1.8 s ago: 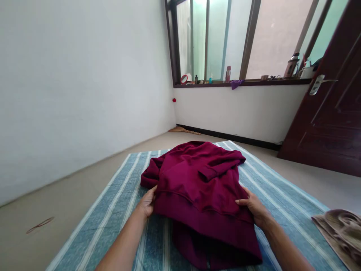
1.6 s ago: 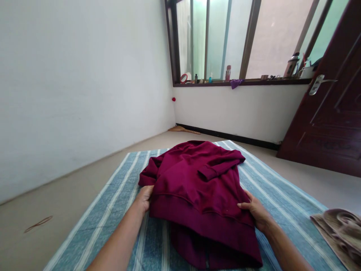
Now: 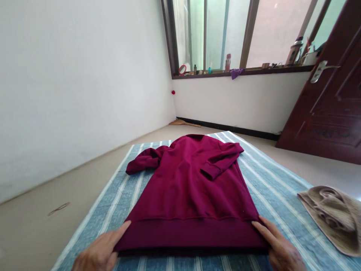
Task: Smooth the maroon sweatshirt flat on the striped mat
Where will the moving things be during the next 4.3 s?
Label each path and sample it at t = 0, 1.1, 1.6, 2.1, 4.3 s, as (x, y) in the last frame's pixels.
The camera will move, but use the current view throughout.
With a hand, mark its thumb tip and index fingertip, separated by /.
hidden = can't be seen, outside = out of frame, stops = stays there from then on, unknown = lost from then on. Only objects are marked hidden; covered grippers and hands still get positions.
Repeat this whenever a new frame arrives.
maroon sweatshirt: (192, 188) (194, 190) (193, 201) (194, 205) (194, 203)
right hand: (275, 248)/(253, 226) (223, 263)/(211, 249) (230, 270)/outside outside outside

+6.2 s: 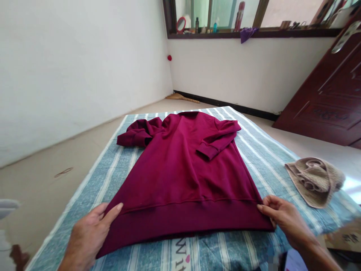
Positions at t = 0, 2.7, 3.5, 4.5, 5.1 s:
maroon sweatshirt: (187, 167) (187, 157) stops
left hand: (126, 204)/(123, 206) (134, 146)/(134, 149) (133, 151)/(133, 155) (153, 124)/(150, 123) (168, 133)/(167, 130)
right hand: (256, 205)/(266, 213) (268, 128)/(266, 130) (215, 126)/(215, 127) (213, 123)/(216, 123) (206, 124)/(206, 122)

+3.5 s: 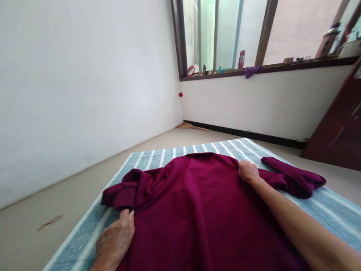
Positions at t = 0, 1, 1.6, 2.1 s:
left hand: (131, 214)/(131, 218) (162, 166)/(160, 165) (180, 180)/(179, 174) (168, 186)/(169, 181)
right hand: (242, 166)/(241, 167) (238, 161)/(241, 161) (229, 164)/(228, 160) (225, 172)/(224, 167)

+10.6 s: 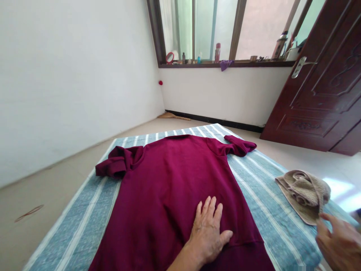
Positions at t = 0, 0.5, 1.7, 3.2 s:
maroon sweatshirt: (179, 197) (179, 197) (179, 197) (174, 163)
left hand: (233, 233)/(222, 205) (186, 190)/(183, 178) (182, 157)/(181, 150) (159, 150)/(153, 149)
right hand: (315, 222)/(315, 215) (218, 194)/(214, 189) (184, 152)/(183, 155) (194, 147)/(200, 143)

